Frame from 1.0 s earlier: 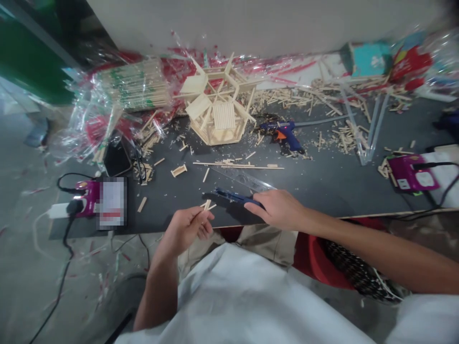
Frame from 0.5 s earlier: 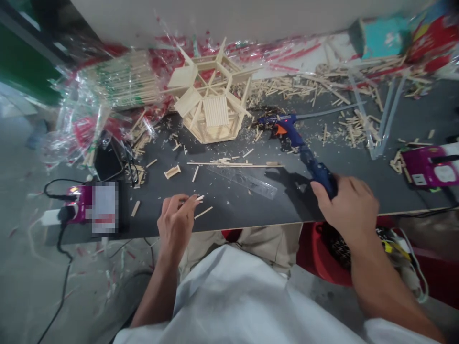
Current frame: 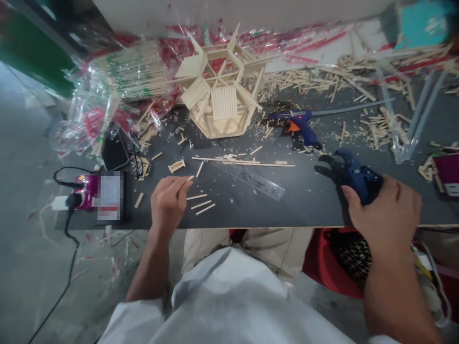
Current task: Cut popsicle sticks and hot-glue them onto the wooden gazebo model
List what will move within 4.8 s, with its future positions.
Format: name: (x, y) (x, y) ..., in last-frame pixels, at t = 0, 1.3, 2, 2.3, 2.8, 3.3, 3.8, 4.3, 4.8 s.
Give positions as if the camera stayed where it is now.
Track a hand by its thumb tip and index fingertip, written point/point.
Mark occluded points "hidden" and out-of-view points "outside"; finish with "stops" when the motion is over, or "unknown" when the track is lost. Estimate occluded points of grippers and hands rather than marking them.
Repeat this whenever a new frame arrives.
blue hand cutter: (356, 177) (362, 194) stops
long wooden stick: (260, 163) (260, 163) (260, 163) (247, 173) (256, 170) (246, 175) (263, 167) (259, 169) (251, 158)
short wooden stick: (191, 179) (210, 163) (203, 169) (195, 159) (209, 159) (224, 158) (241, 157) (239, 160) (238, 160)
left hand: (190, 181)/(193, 179) (204, 165)/(200, 172) (207, 179)/(202, 180) (197, 162)/(193, 161) (190, 139)/(190, 141) (221, 158)/(227, 158) (236, 165)/(239, 165) (236, 164)/(238, 169) (238, 167)/(232, 173)
right hand: (342, 188)/(378, 175) (248, 148)/(245, 147) (257, 166)/(263, 159) (264, 168)/(268, 162) (271, 161)/(274, 159) (247, 162)/(255, 160) (249, 159)/(253, 158) (242, 162)/(246, 163) (236, 167)/(243, 166)

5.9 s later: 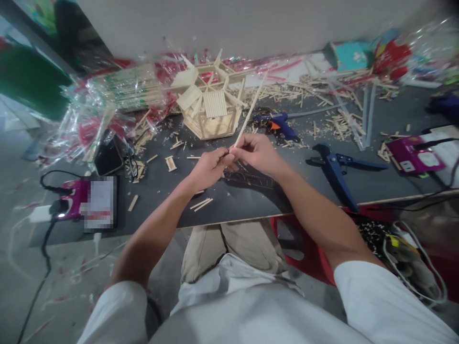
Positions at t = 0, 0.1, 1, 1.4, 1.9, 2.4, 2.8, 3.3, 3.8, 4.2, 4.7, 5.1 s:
blue hand cutter: (332, 165) (332, 165) (332, 165) (332, 165) (316, 173) (254, 162) (246, 164) (243, 164) (240, 167) (238, 170) (235, 181) (245, 178)
long wooden stick: (250, 113) (251, 114) (239, 124) (238, 128) (244, 129) (249, 133) (246, 134) (241, 136) (238, 138) (234, 142) (227, 149) (236, 153)
short wooden stick: (232, 152) (231, 155) (224, 164) (225, 165) (226, 167) (226, 172) (225, 171) (223, 174) (225, 176) (222, 181) (218, 183) (216, 182)
left hand: (236, 157)/(232, 165) (237, 159)/(233, 166) (233, 157)/(230, 170) (234, 158)/(232, 170) (234, 161)/(231, 173) (237, 165)/(232, 175) (232, 165)/(231, 176) (232, 168)/(230, 178) (229, 171)/(229, 182) (227, 175)/(228, 186) (225, 182)/(224, 194) (216, 183)/(220, 190)
right hand: (227, 154)/(239, 154) (227, 155)/(239, 155) (274, 150)/(273, 139) (328, 183)/(349, 155) (316, 183)/(318, 186) (255, 177)/(258, 180) (247, 177)/(257, 182) (244, 175)/(259, 183) (244, 177)/(254, 184) (243, 181)/(255, 185) (238, 189)/(253, 192) (251, 188)/(267, 191)

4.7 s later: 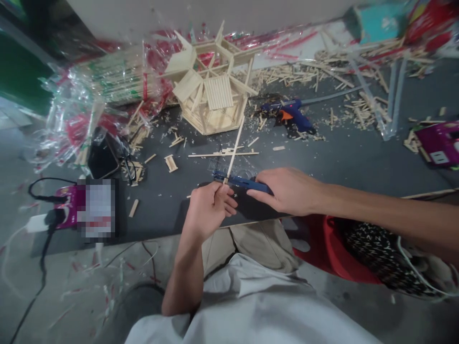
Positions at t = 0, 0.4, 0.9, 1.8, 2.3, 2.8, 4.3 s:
blue hand cutter: (245, 184) (256, 181) (348, 160) (350, 161) stops
long wooden stick: (235, 149) (248, 155) (248, 155) (248, 155) (262, 152) (254, 130) (236, 136)
short wooden stick: (224, 184) (222, 183) (197, 180) hidden hidden (232, 147) (228, 147)
short wooden stick: hidden (224, 180) (204, 182) hidden hidden hidden hidden
left hand: (232, 183)/(231, 196) (222, 185)/(227, 192) (199, 184)/(201, 181) (218, 163)/(222, 166) (218, 158)/(228, 157) (227, 154)/(236, 152) (236, 155)/(232, 145)
right hand: (247, 190)/(262, 192) (261, 188)/(278, 190) (335, 171)/(363, 164) (343, 169)/(370, 153) (301, 153)/(304, 141) (235, 133)/(240, 144) (226, 153)/(232, 154)

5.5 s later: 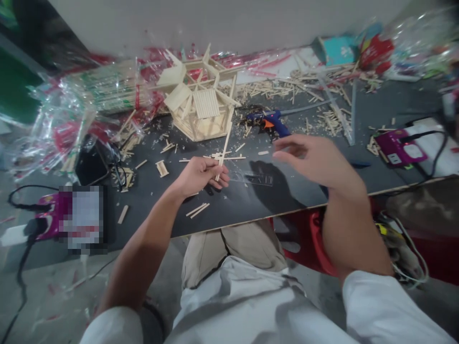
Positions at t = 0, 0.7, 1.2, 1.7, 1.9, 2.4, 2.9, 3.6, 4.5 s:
blue hand cutter: (351, 166) (326, 167) (263, 183) (240, 172) (236, 174) (231, 174) (235, 183) (329, 162) (331, 163)
long wooden stick: (225, 148) (228, 150) (233, 156) (227, 154) (227, 154) (224, 152) (226, 146) stops
short wooden stick: (218, 174) (217, 175) (218, 179) (213, 178) (213, 178) (210, 181) (214, 186) (193, 185) (212, 157)
short wooden stick: hidden hidden hidden hidden hidden hidden (217, 184) (196, 184) hidden
left hand: (229, 168)/(226, 174) (225, 172)/(223, 178) (227, 177)/(224, 182) (222, 176)/(220, 185) (220, 175)/(219, 185) (220, 177)/(217, 187) (216, 192)/(216, 206) (186, 190)/(192, 189) (218, 157)/(221, 158)
right hand: (271, 153)/(273, 143) (328, 178)/(334, 156) (265, 194)/(266, 191) (236, 182)/(244, 186) (235, 184)/(246, 188) (230, 182)/(250, 191) (238, 192)/(254, 197) (323, 174)/(342, 164) (245, 145)/(245, 142)

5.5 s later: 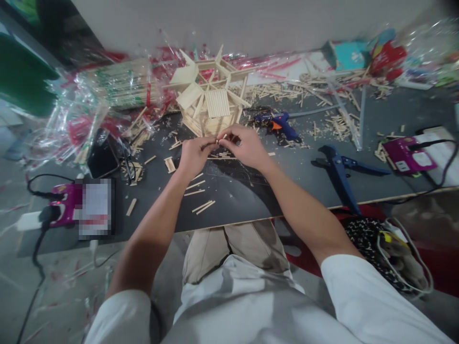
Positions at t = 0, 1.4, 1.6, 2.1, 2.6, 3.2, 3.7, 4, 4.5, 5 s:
long wooden stick: (224, 137) (246, 132) (248, 129) (247, 126) (231, 132) (219, 132) (218, 135) (221, 133) (224, 140) (229, 151)
short wooden stick: (216, 142) (213, 142) (214, 141) (211, 141) (214, 142) (214, 143) (213, 145) (216, 145) (219, 155) (222, 167)
left hand: (214, 145)/(219, 145) (215, 146)/(213, 145) (217, 146)/(214, 145) (215, 145)/(212, 144) (216, 149)/(214, 147) (215, 150)/(212, 137) (213, 150)/(212, 138) (221, 147)/(217, 147) (229, 148)/(225, 161) (233, 159)/(228, 172)
right hand: (218, 141)/(217, 141) (238, 135)/(243, 135) (243, 131)/(238, 132) (242, 126)/(238, 132) (227, 135)/(225, 136) (216, 144)/(219, 146) (213, 145)/(219, 148) (214, 141)/(224, 145) (215, 143)/(225, 149) (327, 180)/(344, 160)

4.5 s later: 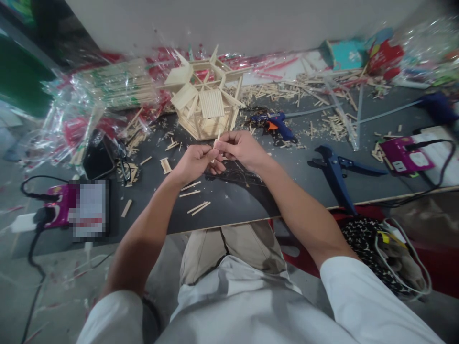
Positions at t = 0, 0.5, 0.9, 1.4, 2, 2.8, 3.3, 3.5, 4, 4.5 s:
blue hand cutter: (333, 167) (333, 167) (336, 171) (290, 178) (247, 173) (245, 174) (247, 174) (245, 171) (282, 174) (332, 164)
long wooden stick: (217, 141) (224, 152) (228, 154) (227, 155) (230, 162) (233, 161) (236, 160) (237, 148) hidden hidden
short wooden stick: (214, 156) (217, 168) (220, 170) (219, 171) (220, 177) (222, 176) (225, 173) (225, 169) (204, 162) (191, 171)
short wooden stick: hidden hidden hidden hidden hidden hidden hidden (229, 165) (207, 161) (190, 176)
left hand: (224, 149)/(221, 162) (228, 160)/(223, 173) (231, 165)/(225, 177) (231, 167)/(225, 178) (228, 174)/(226, 185) (234, 176)/(226, 186) (238, 177)/(226, 186) (237, 178)/(226, 187) (206, 168)/(201, 176) (189, 172)/(189, 176)
right hand: (209, 144)/(220, 150) (323, 181)/(341, 161) (335, 184)/(346, 165) (289, 189)/(296, 193) (248, 186)/(260, 191) (246, 184)/(260, 192) (246, 183)/(257, 190) (246, 183)/(256, 188) (278, 182)/(288, 181) (326, 171)/(349, 163)

